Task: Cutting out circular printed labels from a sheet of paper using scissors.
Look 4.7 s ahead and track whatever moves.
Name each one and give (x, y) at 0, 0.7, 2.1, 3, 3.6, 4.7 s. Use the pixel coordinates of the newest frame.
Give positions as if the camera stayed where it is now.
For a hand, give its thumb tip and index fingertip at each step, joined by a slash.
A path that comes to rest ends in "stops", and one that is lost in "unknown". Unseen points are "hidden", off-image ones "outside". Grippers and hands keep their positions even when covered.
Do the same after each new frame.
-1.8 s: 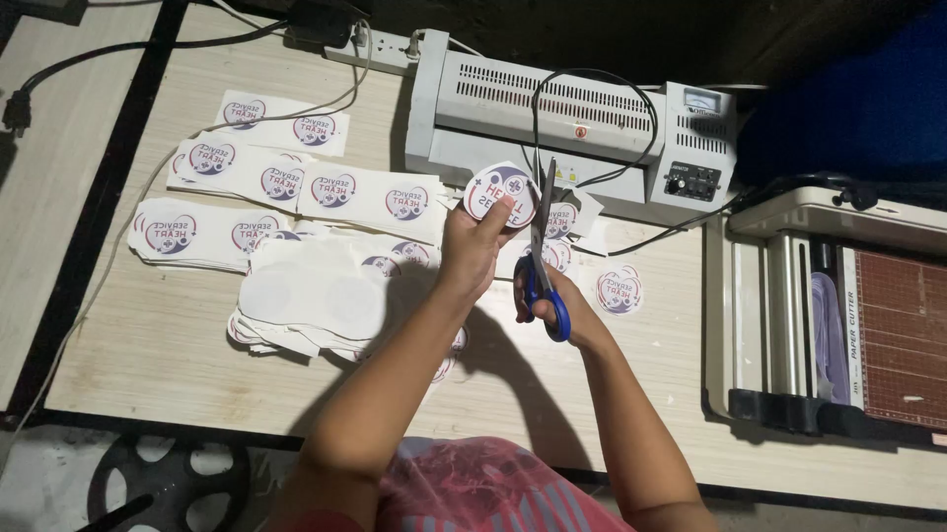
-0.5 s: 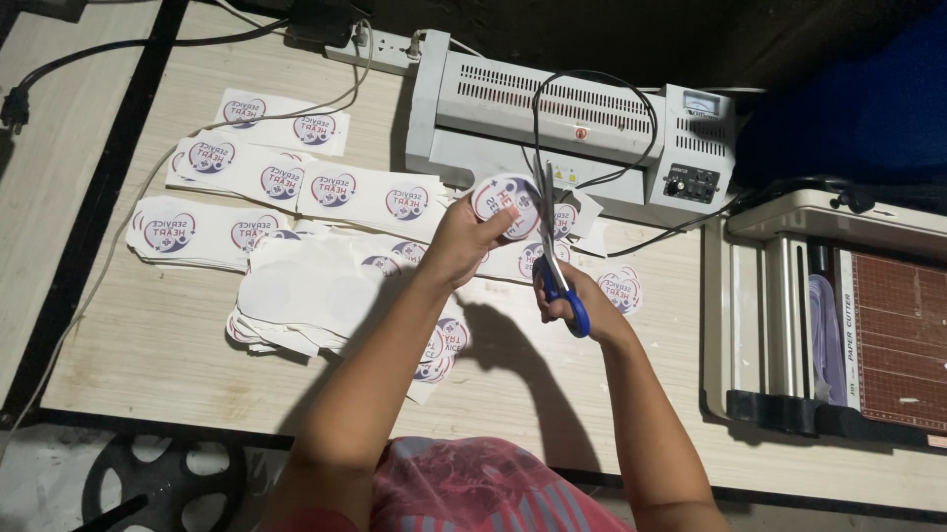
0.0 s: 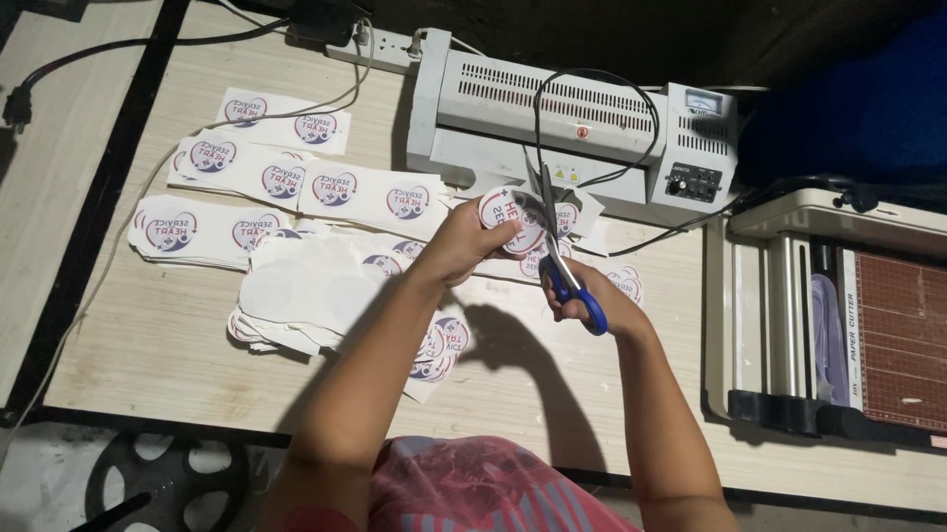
blue-handled scissors: (558, 260) (558, 259) (551, 261) (612, 283) (664, 274) (555, 243)
round printed label: (512, 219) (512, 219) (506, 210) (582, 286) (636, 286) (630, 301)
printed heart label: (565, 216) (565, 216) (565, 216) (565, 216) (565, 216) (513, 211)
left hand: (520, 224)/(525, 215) (519, 226)/(521, 215) (513, 215)/(513, 220) (565, 286)/(565, 275) (621, 292)/(625, 289) (502, 252)/(498, 249)
right hand: (574, 314)/(546, 286) (574, 314)/(550, 290) (553, 308)/(544, 291) (592, 283)/(602, 283) (655, 293)/(668, 284) (528, 248)/(539, 244)

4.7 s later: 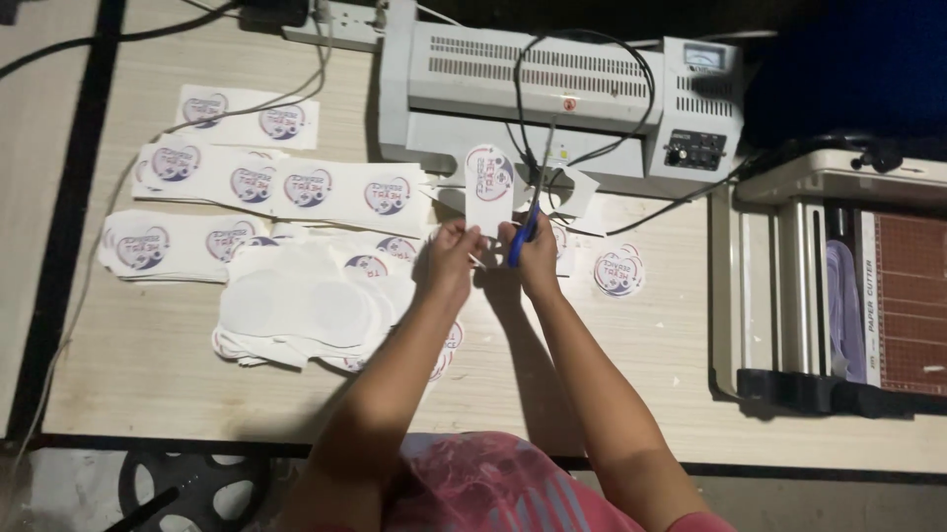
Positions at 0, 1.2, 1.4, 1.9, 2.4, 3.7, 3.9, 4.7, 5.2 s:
blue-handled scissors: (531, 216) (513, 263) (512, 262) (514, 264) (519, 260) (527, 268) stops
printed heart label: (488, 180) (490, 174) (489, 178) (491, 184) (488, 185) (484, 197) (492, 202) (482, 192) (492, 193)
left hand: (477, 228)/(472, 225) (476, 212)/(474, 198) (483, 217)/(481, 211) (483, 218)/(482, 208) (474, 213)/(480, 206) (474, 210)/(482, 215) (484, 217)/(487, 225) (481, 207)/(484, 203) (489, 211)/(488, 208)
right hand: (502, 224)/(514, 218) (508, 325)/(483, 267) (512, 325)/(481, 268) (508, 318)/(491, 283) (498, 311)/(502, 284) (510, 317)/(514, 294) (522, 318)/(512, 291) (512, 311)/(509, 291) (516, 306)/(512, 288)

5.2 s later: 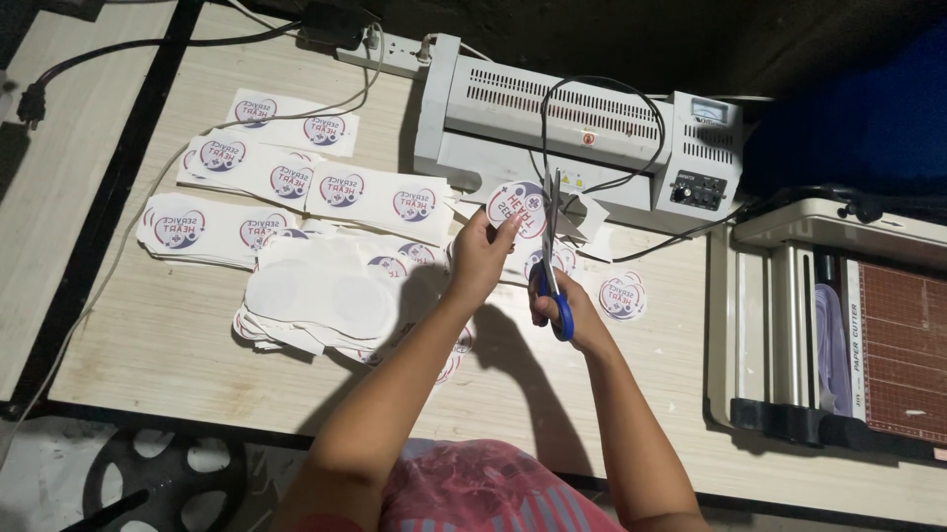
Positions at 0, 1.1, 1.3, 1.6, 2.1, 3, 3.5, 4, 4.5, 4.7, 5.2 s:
blue-handled scissors: (549, 266) (550, 259) (573, 248) (589, 233) (540, 265) (546, 267) (551, 270) (549, 271) (551, 274) (549, 275) (540, 275)
printed heart label: (518, 210) (517, 225) (531, 245) (540, 232) (516, 212) (509, 208) (510, 209) (510, 212) (507, 213) (509, 214) (516, 224)
left hand: (518, 219)/(516, 219) (499, 212)/(510, 185) (515, 231)/(536, 210) (537, 246)/(528, 229) (512, 221)/(519, 214) (507, 213)/(512, 205) (504, 208)/(511, 211) (505, 208)/(509, 215) (502, 207)/(507, 215) (503, 209)/(507, 218) (509, 217)/(513, 226)
right hand: (539, 302)/(532, 292) (550, 300)/(528, 283) (538, 267)/(539, 262) (551, 249)/(550, 238) (540, 312)/(516, 281) (534, 305)/(532, 293) (560, 319)/(532, 295) (559, 321)/(535, 301) (542, 323)/(546, 303) (545, 322)/(542, 304) (547, 316)/(526, 309)

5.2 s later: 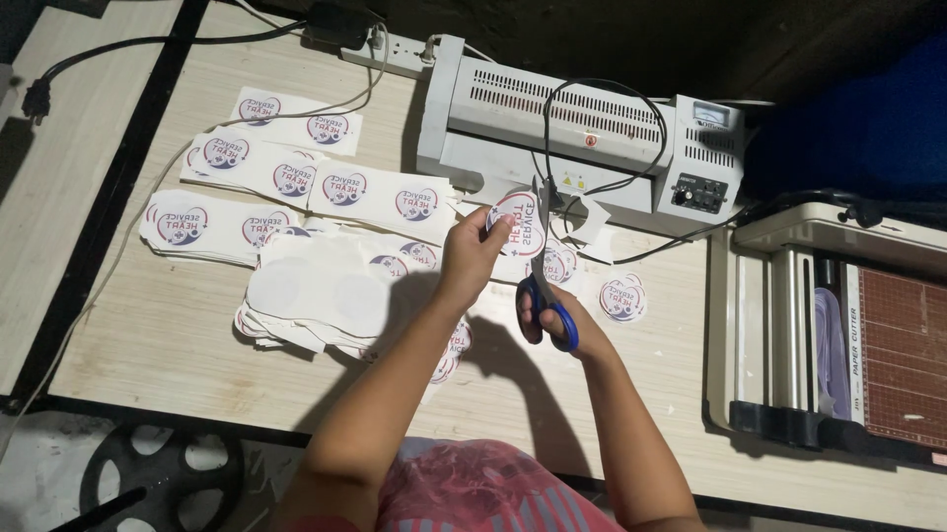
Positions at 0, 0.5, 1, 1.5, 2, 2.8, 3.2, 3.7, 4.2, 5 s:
blue-handled scissors: (542, 276) (545, 277) (554, 277) (560, 269) (579, 269) (689, 279) (666, 276) (631, 277) (550, 244) (552, 247)
printed heart label: (518, 225) (518, 233) (519, 237) (516, 235) (536, 242) (645, 288) (633, 286) (625, 283) stops
left hand: (511, 218)/(515, 227) (512, 223)/(516, 231) (512, 226)/(514, 237) (514, 224)/(519, 225) (526, 244)/(520, 235) (637, 299)/(628, 286) (637, 310)/(638, 292) (574, 281)/(578, 268) (493, 273)/(475, 233) (488, 255)/(477, 230)
right hand: (548, 317)/(527, 310) (549, 317)/(531, 306) (552, 321)/(545, 306) (552, 308)/(556, 295) (554, 268)/(561, 268) (664, 286)/(676, 293) (656, 294)/(674, 292) (614, 278)/(618, 279) (535, 261)/(548, 257) (532, 262)/(545, 261)

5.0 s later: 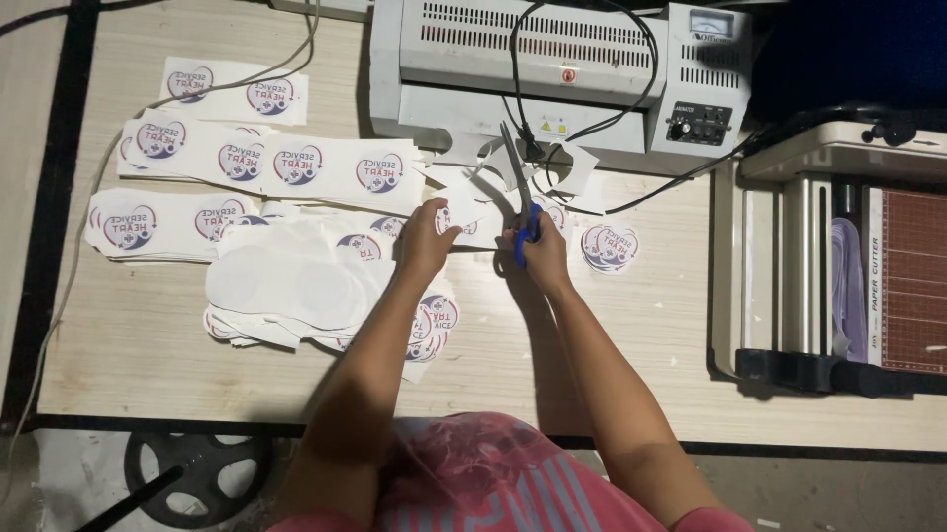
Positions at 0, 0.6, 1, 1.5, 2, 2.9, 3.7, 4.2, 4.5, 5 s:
blue-handled scissors: (527, 211) (578, 218) (576, 216) (568, 220) (539, 194) (625, 164) (529, 274) (517, 259) (518, 256) (518, 250)
paper strip with printed labels: (481, 223) (493, 218) (489, 217) (482, 198) (464, 125) (509, 178) (524, 127) stops
left hand: (457, 227)/(442, 200) (443, 214)/(434, 207) (436, 209)/(427, 208) (436, 191)/(428, 191) (481, 204)/(468, 192) (494, 195)/(493, 180) (467, 166)/(476, 148) (477, 179)/(480, 157) (481, 181)/(487, 163) (476, 176)/(479, 159)
right hand: (505, 231)/(521, 226) (547, 219)/(556, 225) (547, 221)/(556, 224) (539, 224)/(547, 224) (509, 205)/(517, 200) (585, 191)/(595, 173) (531, 339)/(499, 278) (521, 325)/(484, 273) (518, 321)/(485, 273) (493, 298)/(496, 275)

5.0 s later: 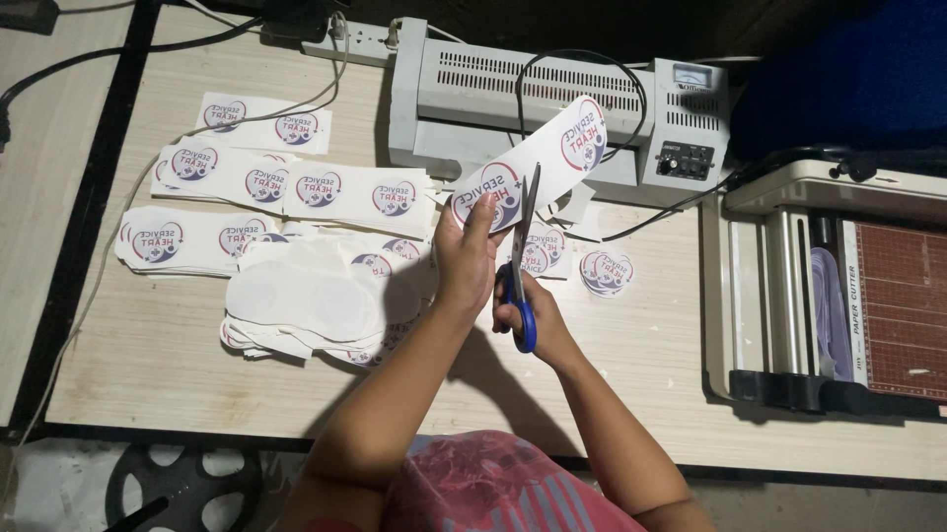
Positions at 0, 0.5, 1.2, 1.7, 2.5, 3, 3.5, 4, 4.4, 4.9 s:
blue-handled scissors: (519, 269) (526, 270) (541, 262) stops
paper strip with printed labels: (528, 167) (541, 174) (511, 207) (498, 205) (500, 208) (494, 198) (492, 186) (498, 187) stops
left hand: (484, 200)/(486, 187) (486, 195)/(487, 185) (506, 203)/(507, 209) (499, 201)/(503, 199) (499, 204)/(499, 206) (483, 195)/(485, 175) (488, 202)/(457, 150) (495, 203)/(465, 147) stops
right hand: (496, 310)/(498, 294) (497, 309)/(509, 297) (525, 300)/(523, 287) (520, 301)/(533, 293) (528, 304)/(531, 292) (525, 310)/(533, 301) (533, 304)/(532, 293) (543, 308)/(525, 288) (540, 304)/(528, 290) (536, 303)/(531, 293)

